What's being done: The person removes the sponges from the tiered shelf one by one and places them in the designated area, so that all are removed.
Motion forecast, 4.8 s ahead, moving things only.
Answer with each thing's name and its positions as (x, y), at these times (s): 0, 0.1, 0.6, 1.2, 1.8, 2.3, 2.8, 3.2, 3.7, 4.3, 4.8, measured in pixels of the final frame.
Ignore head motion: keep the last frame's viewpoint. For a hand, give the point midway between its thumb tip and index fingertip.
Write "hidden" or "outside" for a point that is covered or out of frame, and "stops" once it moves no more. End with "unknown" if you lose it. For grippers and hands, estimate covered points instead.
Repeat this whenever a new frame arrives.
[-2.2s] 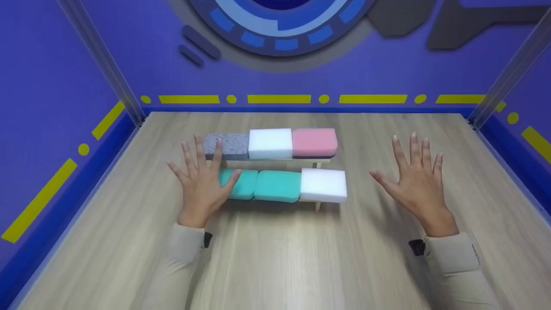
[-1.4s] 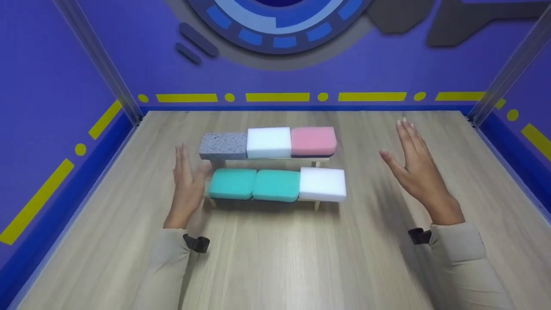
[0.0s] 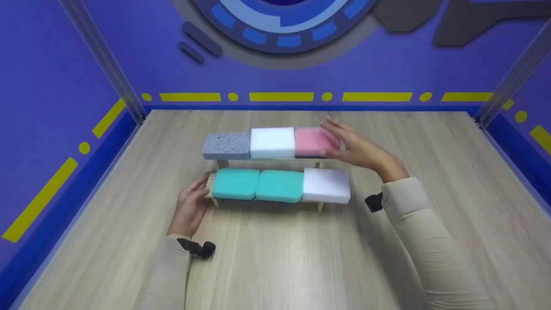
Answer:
pink sponge: (317, 141) (317, 141) (317, 142) (317, 142) (319, 143) (330, 144) (342, 145) (355, 144) (365, 150) (368, 159) (362, 164)
right hand: (324, 142) (324, 143) (325, 146) (325, 148) (326, 149) (338, 149) (350, 149) (363, 149) (374, 153) (376, 162) (371, 166)

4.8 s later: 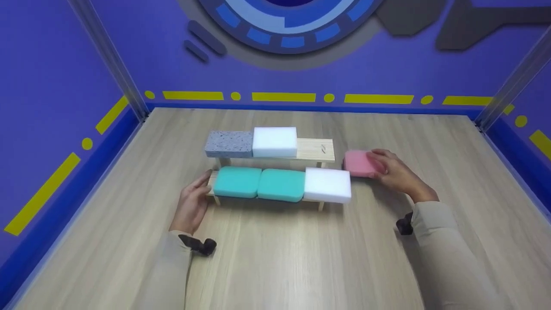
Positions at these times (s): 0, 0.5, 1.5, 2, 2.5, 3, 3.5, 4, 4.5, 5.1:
right hand: (372, 167) (371, 169) (368, 153) (351, 138) (334, 135) (312, 137) (290, 139) (280, 141) (280, 144) (281, 147)

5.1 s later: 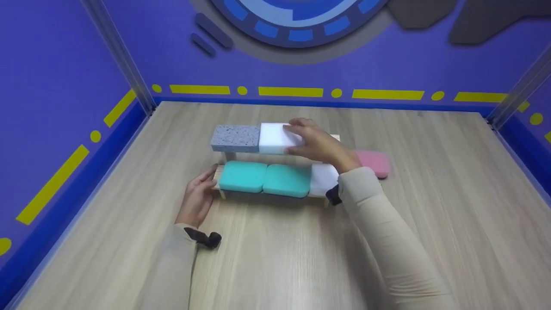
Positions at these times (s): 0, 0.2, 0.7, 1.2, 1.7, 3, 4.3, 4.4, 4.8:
white sponge: (282, 138) (281, 139) (288, 138) (301, 139) (313, 139) (355, 140) (396, 150) (397, 151) (402, 153)
right hand: (287, 142) (287, 143) (293, 142) (307, 143) (319, 144) (362, 145) (401, 155) (402, 156) (408, 158)

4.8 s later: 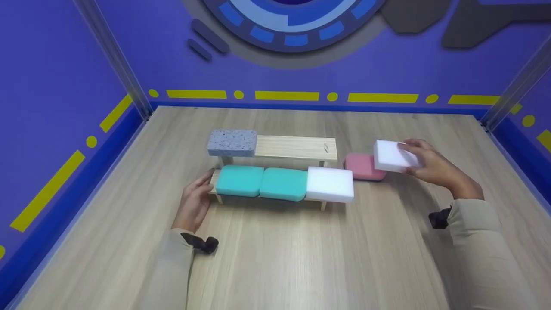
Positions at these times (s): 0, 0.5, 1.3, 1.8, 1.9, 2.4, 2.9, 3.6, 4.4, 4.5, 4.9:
white sponge: (398, 156) (404, 160) (409, 164) (409, 168) (409, 169) stops
right hand: (403, 161) (410, 165) (417, 168) (414, 171) (414, 172) (411, 174) (410, 175) (412, 169) (393, 151) (390, 149) (371, 141)

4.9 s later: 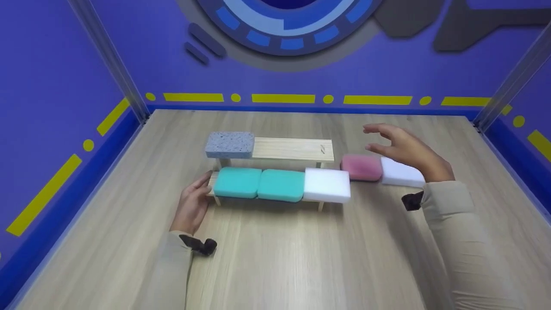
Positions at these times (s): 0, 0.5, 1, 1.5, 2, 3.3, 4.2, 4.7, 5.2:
gray speckled sponge: (230, 145) (230, 145) (230, 145) (230, 145) (230, 145) (230, 145) (234, 145) (243, 145) (258, 140)
right hand: (367, 142) (341, 136) (310, 136) (281, 135) (262, 140) (249, 149) (253, 150) (262, 147) (278, 142)

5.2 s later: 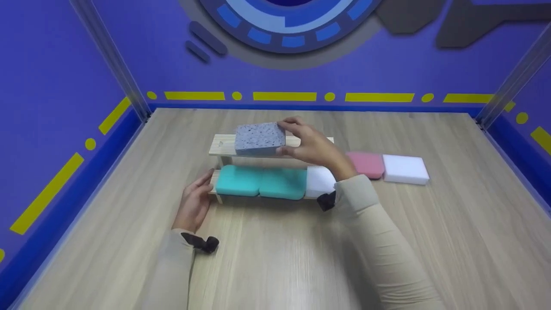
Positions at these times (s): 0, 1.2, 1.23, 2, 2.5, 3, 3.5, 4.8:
gray speckled sponge: (260, 138) (322, 140) (323, 140) (359, 150) (374, 157) (378, 162) (381, 165) (372, 186)
right hand: (280, 140) (343, 143) (344, 143) (381, 158) (394, 164) (399, 170) (401, 172) (390, 189)

